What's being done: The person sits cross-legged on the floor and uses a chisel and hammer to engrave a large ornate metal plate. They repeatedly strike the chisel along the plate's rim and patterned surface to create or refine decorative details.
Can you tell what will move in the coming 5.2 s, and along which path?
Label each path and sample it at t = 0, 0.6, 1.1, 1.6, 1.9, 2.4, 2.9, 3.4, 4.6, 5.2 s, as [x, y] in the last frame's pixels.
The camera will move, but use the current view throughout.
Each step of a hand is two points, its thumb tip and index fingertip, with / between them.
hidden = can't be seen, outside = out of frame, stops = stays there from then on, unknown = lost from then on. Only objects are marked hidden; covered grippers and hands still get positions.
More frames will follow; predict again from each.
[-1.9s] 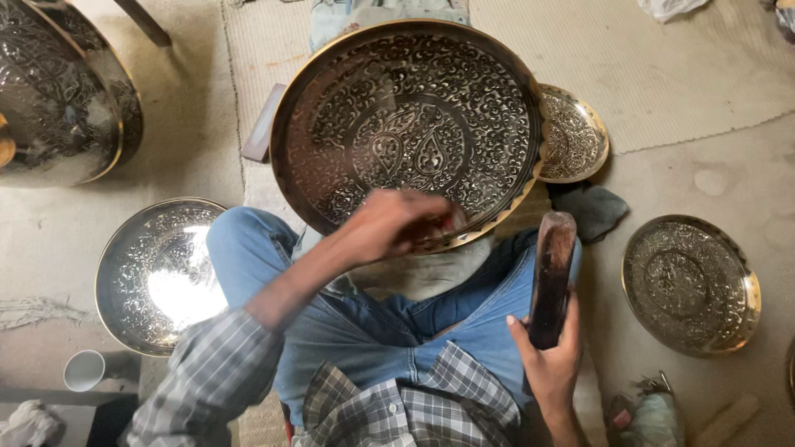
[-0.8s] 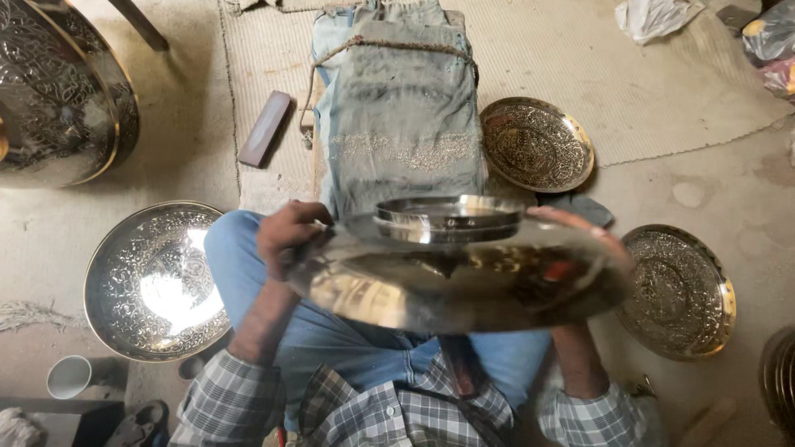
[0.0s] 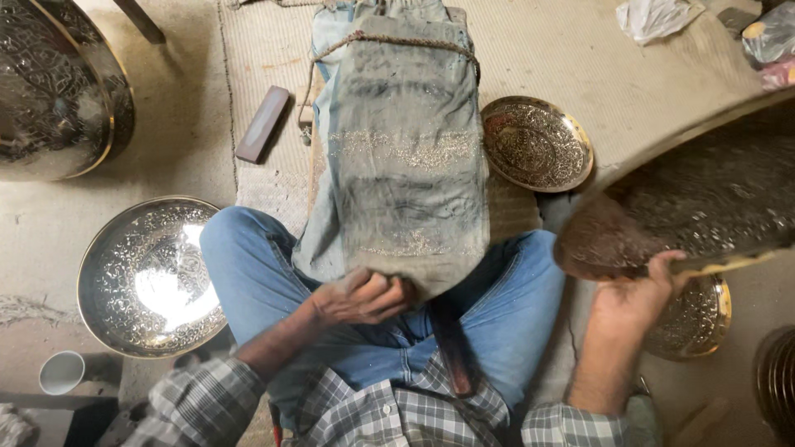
large ornate engraved metal plate: [696, 192] [671, 199] [642, 158] [432, 164] [414, 143] [419, 140] [409, 140] stops
dark wooden mallet stick: [452, 348] [452, 348] [452, 348] [452, 348] [452, 348] [452, 348] [452, 348] [472, 332] [563, 323] [506, 310]
small red-handled chisel: hidden hidden hidden hidden [285, 221] [287, 217] [360, 225] [433, 233] [427, 271] [427, 273]
faded grey denim cloth: [400, 168] [400, 81] [397, 175] [403, 277] stops
left hand: [390, 291]/[407, 284] [431, 92]/[444, 65] [387, 314]/[405, 302] [344, 297]/[346, 292] [304, 214]/[284, 233] [302, 208]/[286, 229] [311, 236]/[318, 215] [406, 244]/[437, 228] [403, 262]/[449, 267] [403, 267]/[445, 271]
right hand: [670, 250]/[699, 244] [661, 257]/[693, 247] [641, 235]/[679, 228] [535, 185]/[546, 176] [517, 162]/[522, 148] [522, 152]/[526, 135] [553, 254]/[548, 256] [466, 340]/[466, 306] [499, 333]/[525, 325] [484, 344]/[511, 313]

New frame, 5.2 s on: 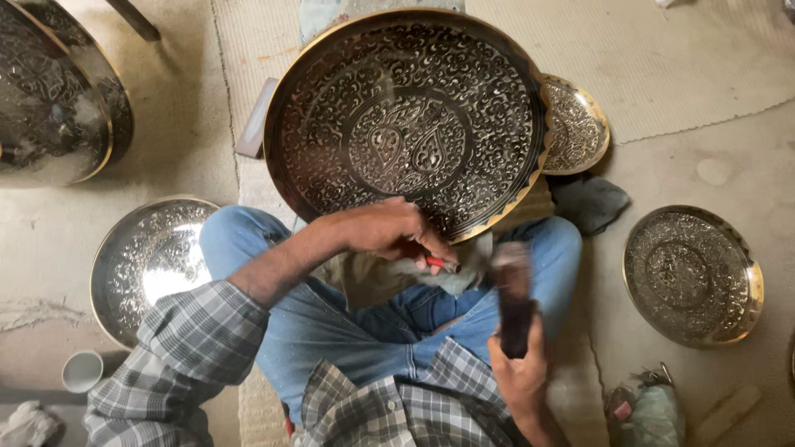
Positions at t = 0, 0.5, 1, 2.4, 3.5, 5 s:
dark wooden mallet stick: [514, 302] [492, 293] [508, 283] [478, 266] [532, 295] [538, 265]
small red-handled chisel: [436, 262] [437, 257] [432, 248] [426, 234] [445, 256] [437, 234]
left hand: [412, 257]/[455, 259] [410, 262]/[454, 254] [407, 251]/[454, 238] [405, 241]/[434, 218] [425, 257]/[464, 249] [416, 240]/[452, 218]
right hand: [498, 331]/[525, 300] [496, 330]/[521, 292] [492, 332]/[521, 286] [490, 316]/[510, 259] [518, 320]/[545, 310] [508, 297]/[541, 248]

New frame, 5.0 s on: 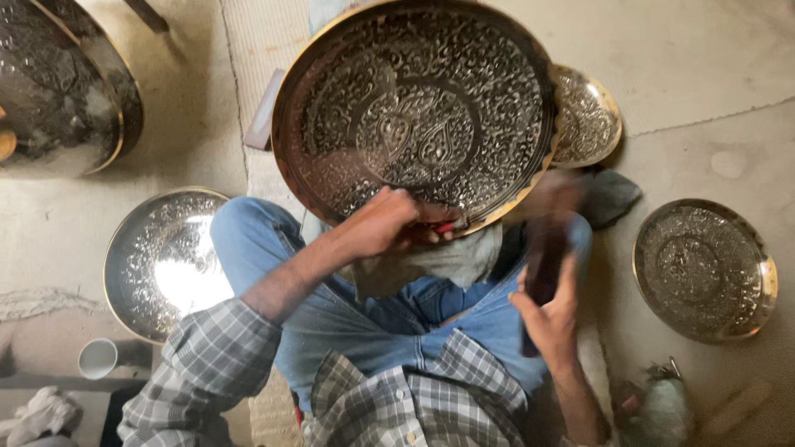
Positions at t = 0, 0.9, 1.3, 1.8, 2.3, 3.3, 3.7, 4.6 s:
dark wooden mallet stick: [547, 258] [542, 251] [584, 247] [582, 276] [602, 281] [576, 277] [521, 266] [541, 239]
small red-handled chisel: [445, 227] [442, 223] [432, 220] [446, 210] [461, 242] [458, 241] [454, 239] [444, 224]
left hand: [423, 233]/[460, 211] [418, 233]/[454, 211] [409, 231]/[445, 194] [432, 221]/[459, 196] [436, 244]/[482, 231] [424, 243]/[475, 231] [418, 244]/[474, 230] [423, 232]/[457, 211]
right hand: [515, 290]/[549, 242] [511, 287]/[541, 228] [527, 280]/[590, 225] [532, 296]/[572, 266] [540, 313]/[575, 303] [528, 310]/[559, 276] [520, 307]/[548, 262] [517, 285]/[542, 233]

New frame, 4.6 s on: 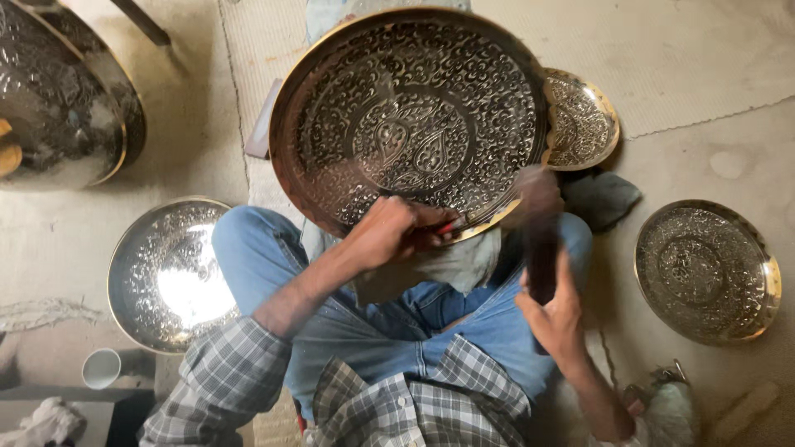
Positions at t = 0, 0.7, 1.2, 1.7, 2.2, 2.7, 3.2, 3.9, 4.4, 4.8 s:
dark wooden mallet stick: [542, 242] [531, 247] [576, 274] [528, 282] [538, 280] [546, 272] [514, 258] [537, 229] [551, 248] [593, 275]
small red-handled chisel: [445, 228] [448, 226] [470, 237] [460, 249] [458, 252] [454, 247] [453, 235] [446, 227] [441, 212] [473, 238]
left hand: [424, 238]/[457, 216] [419, 240]/[461, 211] [444, 242]/[486, 220] [433, 245]/[478, 239] [422, 249]/[474, 242] [419, 248]/[473, 236] [420, 246]/[466, 223] [419, 240]/[454, 211] [416, 235]/[447, 204] [452, 242]/[490, 221]
right hand: [519, 288]/[543, 237] [517, 295]/[551, 246] [548, 307]/[598, 279] [546, 311]/[568, 288] [533, 314]/[554, 274] [535, 307]/[561, 261] [532, 298]/[555, 243] [529, 283]/[543, 221] [539, 287]/[564, 241] [542, 305]/[574, 283]

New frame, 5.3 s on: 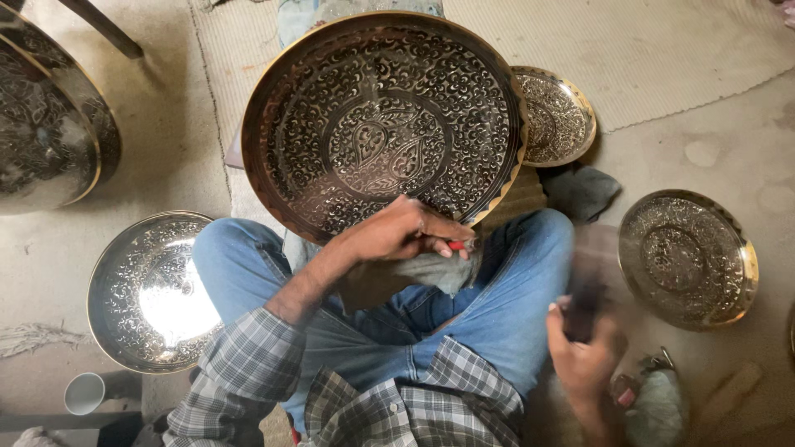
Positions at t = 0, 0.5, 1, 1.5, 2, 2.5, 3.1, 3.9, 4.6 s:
dark wooden mallet stick: [586, 292] [514, 273] [543, 265] [538, 245] [591, 218] [503, 227] [526, 235] [642, 289] [531, 266]
small red-handled chisel: [456, 246] [454, 248] [453, 243] [450, 236] [445, 225] [444, 225] [434, 212] [468, 237] [463, 242]
left hand: [435, 246]/[474, 231] [425, 246]/[474, 235] [422, 245]/[469, 229] [420, 244]/[460, 221] [433, 236]/[451, 207] [430, 237]/[451, 210] [419, 234]/[441, 201] [447, 239]/[488, 217] [439, 243]/[484, 228]
right hand: [552, 306]/[579, 298] [543, 310]/[558, 269] [539, 307]/[558, 255] [538, 294]/[559, 234] [541, 273]/[589, 212] [526, 271]/[539, 211] [528, 283]/[549, 232] [568, 307]/[635, 283] [553, 302]/[574, 261]

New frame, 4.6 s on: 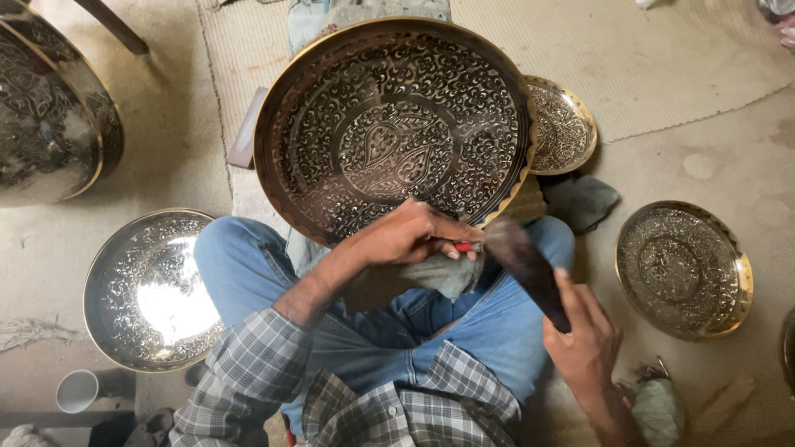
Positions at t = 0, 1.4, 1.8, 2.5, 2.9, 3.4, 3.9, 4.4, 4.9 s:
large ornate engraved metal plate: [395, 137] [395, 137] [395, 137] [395, 137] [405, 136] [412, 135] [402, 137] stops
dark wooden mallet stick: [529, 273] [537, 221] [549, 213] [611, 220] [588, 136] [560, 191] [573, 163] [580, 265] [602, 309]
small red-handled chisel: [463, 247] [447, 226] [445, 225] [261, 218] [265, 191] [332, 211] [391, 229] [445, 246] [445, 255]
left hand: [439, 247]/[484, 234] [428, 241]/[453, 204] [424, 241]/[451, 204] [286, 233]/[261, 208] [280, 208]/[258, 185] [309, 178]/[312, 170] [381, 231]/[397, 208] [423, 249]/[463, 235] [427, 256]/[465, 247]
right hand: [550, 309]/[572, 269] [543, 270]/[554, 207] [536, 267]/[548, 202] [534, 246]/[551, 236] [520, 195]/[551, 184] [505, 233]/[531, 220] [503, 214]/[532, 199] [527, 290]/[558, 280] [535, 319]/[596, 309]

